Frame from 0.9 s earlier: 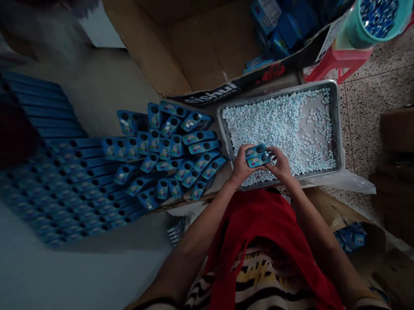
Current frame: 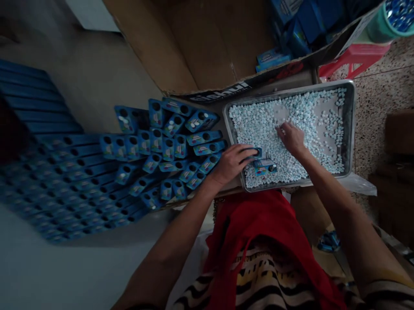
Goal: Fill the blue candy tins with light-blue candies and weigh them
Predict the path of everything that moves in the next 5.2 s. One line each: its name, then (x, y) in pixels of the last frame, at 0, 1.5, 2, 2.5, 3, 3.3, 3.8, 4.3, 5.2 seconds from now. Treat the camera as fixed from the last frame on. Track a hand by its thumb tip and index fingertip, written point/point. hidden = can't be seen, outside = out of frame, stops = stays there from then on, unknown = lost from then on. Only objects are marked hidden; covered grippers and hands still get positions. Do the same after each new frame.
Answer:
blue candy tin: (252, 152) (243, 152) (231, 170) (234, 179) (209, 205) (146, 226) (69, 97) (94, 110) (94, 110)
blue candy tin: (264, 166) (264, 166) (265, 161) (282, 154) (248, 179) (243, 182) (225, 194) (248, 171) (261, 158)
left hand: (248, 158)/(256, 152) (246, 157)/(238, 145) (237, 174)/(228, 166) (237, 181)/(233, 173) (213, 209)/(202, 202) (148, 230)/(123, 236) (86, 89)/(53, 88) (247, 180)/(249, 161) (258, 164)/(261, 153)
right hand: (273, 127)/(279, 133) (299, 152)/(295, 156) (269, 166)/(267, 156) (281, 159)/(283, 149) (252, 179)/(249, 171) (245, 185)/(244, 175) (235, 194)/(229, 188) (251, 176)/(253, 165) (285, 140)/(282, 145)

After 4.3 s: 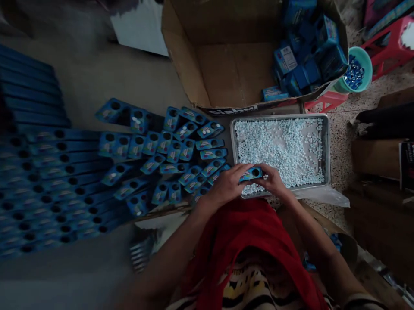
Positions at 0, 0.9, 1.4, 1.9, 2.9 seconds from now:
blue candy tin: (251, 174) (262, 166) (260, 167) (260, 166) (216, 201)
left hand: (249, 182)/(253, 165) (256, 171)/(260, 161) (255, 171)/(260, 161) (259, 170)/(259, 161) (219, 198)/(219, 189)
right hand: (253, 178)/(253, 171) (283, 149)/(280, 154) (284, 148)/(281, 159) (278, 169)/(277, 166) (247, 190)/(247, 179)

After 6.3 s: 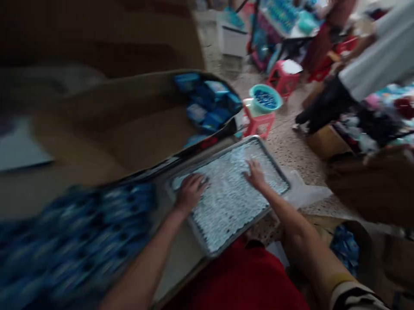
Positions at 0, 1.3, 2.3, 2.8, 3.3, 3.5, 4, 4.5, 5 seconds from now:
blue candy tin: (217, 90) (217, 90) (217, 90) (217, 90) (202, 79) (164, 90) (134, 109) (169, 123) (184, 144)
blue candy tin: (233, 102) (233, 102) (233, 102) (233, 102) (233, 102) (233, 102) (210, 98) (193, 141) (198, 157)
left hand: (206, 185)/(206, 183) (219, 199)/(216, 190) (235, 171)/(236, 164) (207, 82)/(193, 81) (203, 82)/(190, 75) (160, 92)/(149, 84) (135, 102)/(136, 108) (178, 129)/(181, 130) (206, 161)/(186, 151)
right hand: (242, 174)/(245, 163) (237, 187)/(233, 178) unknown

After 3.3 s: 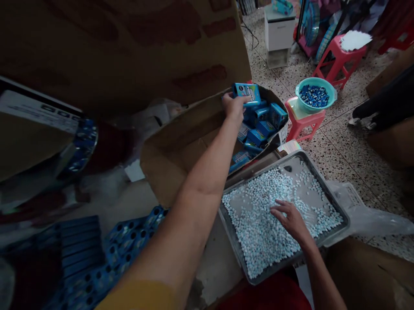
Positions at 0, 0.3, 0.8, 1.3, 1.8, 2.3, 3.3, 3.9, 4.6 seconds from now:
blue candy tin: (247, 94) (213, 118) (192, 141) (216, 159) (229, 183) (241, 195) (258, 211) (261, 218) (246, 198)
blue candy tin: (278, 115) (278, 115) (255, 110) (238, 169) (243, 189) (252, 200) (265, 216) (267, 223) (251, 204)
left hand: (249, 95)/(237, 90) (210, 119)/(203, 111) (193, 133)/(196, 134) (224, 163)/(228, 157) (250, 198)/(232, 183) unknown
right hand: (273, 209)/(270, 208) (269, 148)/(265, 146) (252, 111)/(249, 107) (236, 175)/(243, 161) (251, 196)/(255, 182) (272, 187)/(269, 178) (296, 198)/(294, 202) (285, 209)/(273, 217) (304, 214)/(304, 204)

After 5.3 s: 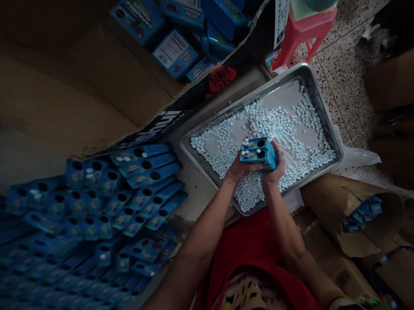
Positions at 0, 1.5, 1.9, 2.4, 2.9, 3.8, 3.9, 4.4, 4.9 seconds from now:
blue candy tin: (254, 145) (231, 161) (233, 152) (237, 152) (244, 159) (228, 158) (231, 160) (224, 160) (242, 162)
blue candy tin: (257, 156) (238, 170) (245, 153) (250, 162) (252, 173) (235, 170) (238, 170) (232, 170) (251, 174)
left hand: (260, 168)/(258, 143) (248, 171)/(226, 155) (254, 150)/(224, 153) (261, 162)/(228, 150) (263, 175)/(239, 158) (249, 174)/(224, 153) (250, 174)/(224, 153) (246, 171)/(224, 156) (251, 179)/(239, 155)
right hand: (282, 152)/(273, 143) (271, 146)/(263, 149) (250, 129)/(246, 121) (276, 137)/(275, 141) (275, 155)/(268, 172) (264, 190)/(255, 175) (262, 182)/(254, 172) (267, 133)/(266, 142) (267, 132)/(270, 138)

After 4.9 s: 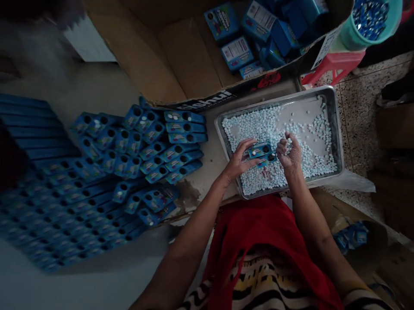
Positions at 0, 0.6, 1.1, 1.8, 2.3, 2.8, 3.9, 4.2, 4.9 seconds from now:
blue candy tin: (259, 150) (262, 148) (263, 143) (265, 143) (261, 140) (263, 141) (214, 164) (210, 167) (208, 149)
left hand: (263, 165)/(258, 143) (262, 149)/(262, 143) (254, 147)/(264, 139) (266, 148)/(267, 137) (265, 146)/(262, 134) (263, 146)/(262, 135) (222, 167)/(211, 160) (215, 168)/(205, 163) (261, 166)/(264, 156)
right hand: (287, 131)/(288, 137) (289, 122)/(289, 131) (307, 119)/(300, 130) (298, 120)/(289, 135) unknown

